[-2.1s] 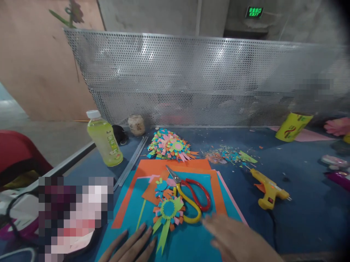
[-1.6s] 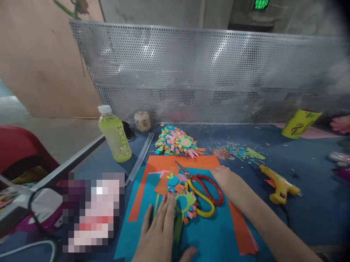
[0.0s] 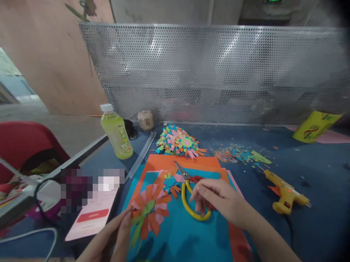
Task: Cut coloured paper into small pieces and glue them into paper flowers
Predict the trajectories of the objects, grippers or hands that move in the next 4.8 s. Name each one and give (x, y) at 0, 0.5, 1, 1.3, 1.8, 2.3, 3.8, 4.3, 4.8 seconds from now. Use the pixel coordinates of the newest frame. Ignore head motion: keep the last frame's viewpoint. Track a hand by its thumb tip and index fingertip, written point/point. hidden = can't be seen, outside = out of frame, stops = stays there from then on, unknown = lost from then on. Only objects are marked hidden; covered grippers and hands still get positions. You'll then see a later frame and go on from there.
large paper flower with green and blue centre: (172, 205) (171, 207) (175, 198) (194, 145) (187, 143) (186, 145) (197, 144) (196, 144) (194, 132)
pile of colourful paper flowers: (178, 141) (178, 141) (178, 141) (178, 141) (178, 141) (175, 140) (181, 142) (183, 143) (185, 140)
right hand: (196, 186)/(194, 200) (177, 209)/(176, 209) (187, 195)/(175, 195) (194, 140)/(192, 139) (185, 141)/(185, 141) (186, 139)/(186, 137) (195, 141)/(194, 141) (194, 138)/(192, 136) (195, 132)/(192, 124)

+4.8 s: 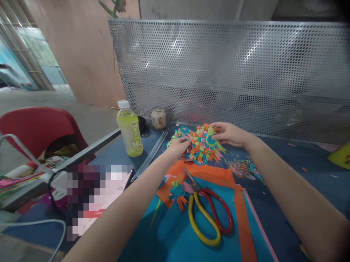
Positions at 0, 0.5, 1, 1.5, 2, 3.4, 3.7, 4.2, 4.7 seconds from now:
large paper flower with green and blue centre: (211, 139) (212, 133) (219, 137) (198, 144) (197, 148) hidden hidden hidden hidden
pile of colourful paper flowers: (198, 146) (202, 146) (204, 138) (187, 145) (187, 144) (185, 143) (189, 145) stops
left hand: (194, 139)/(195, 142) (206, 157)/(203, 144) (197, 150)/(208, 129) (178, 138)/(177, 134) (182, 144)/(180, 142) (179, 132)/(177, 126) (189, 143)/(192, 130) (184, 142)/(185, 132) (184, 140)/(184, 134)
right hand: (212, 138)/(209, 129) (214, 132)/(211, 123) (216, 136)/(207, 127) (197, 143)/(191, 135) (194, 145)/(191, 138) (187, 129)/(188, 127) (192, 127)/(192, 125) (190, 137)/(189, 131) (189, 129)/(189, 124)

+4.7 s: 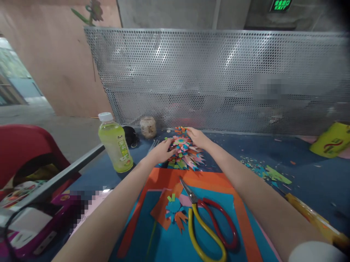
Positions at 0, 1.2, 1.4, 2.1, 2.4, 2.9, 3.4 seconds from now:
pile of colourful paper flowers: (182, 151) (176, 153) (181, 150) (175, 153) (172, 152) (180, 151) (180, 151)
small paper flower with orange ribbon tails: (174, 207) (174, 207) (174, 207) (174, 207) (174, 207) (174, 207) (175, 217)
scissors with red and yellow handles: (208, 221) (208, 221) (208, 221) (208, 221) (208, 221) (208, 221) (199, 217)
right hand: (182, 136)/(181, 131) (176, 142)/(175, 134) (183, 129)/(184, 125) (172, 145)/(172, 136) (175, 142)/(175, 135) (189, 144)/(188, 138) (205, 249)/(196, 224)

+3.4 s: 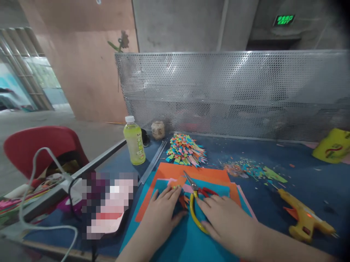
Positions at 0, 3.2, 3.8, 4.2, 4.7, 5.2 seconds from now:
small paper flower with orange ribbon tails: (180, 199) (193, 192) (198, 201) (203, 201) (212, 197) (216, 198)
small blue paper ring with green bits: hidden hidden hidden (186, 194) (185, 197) (187, 206)
scissors with red and yellow handles: (200, 200) (234, 188) stops
left hand: (183, 211)/(184, 189) (191, 194)/(183, 187) (191, 196)/(188, 199) (183, 193)/(180, 196) (182, 196)/(179, 197) (182, 206)/(181, 201)
right hand: (203, 218)/(196, 204) (228, 223)/(222, 202) (201, 205)/(201, 207) (208, 204)/(205, 205) (217, 201)/(215, 205) (220, 197)/(218, 201)

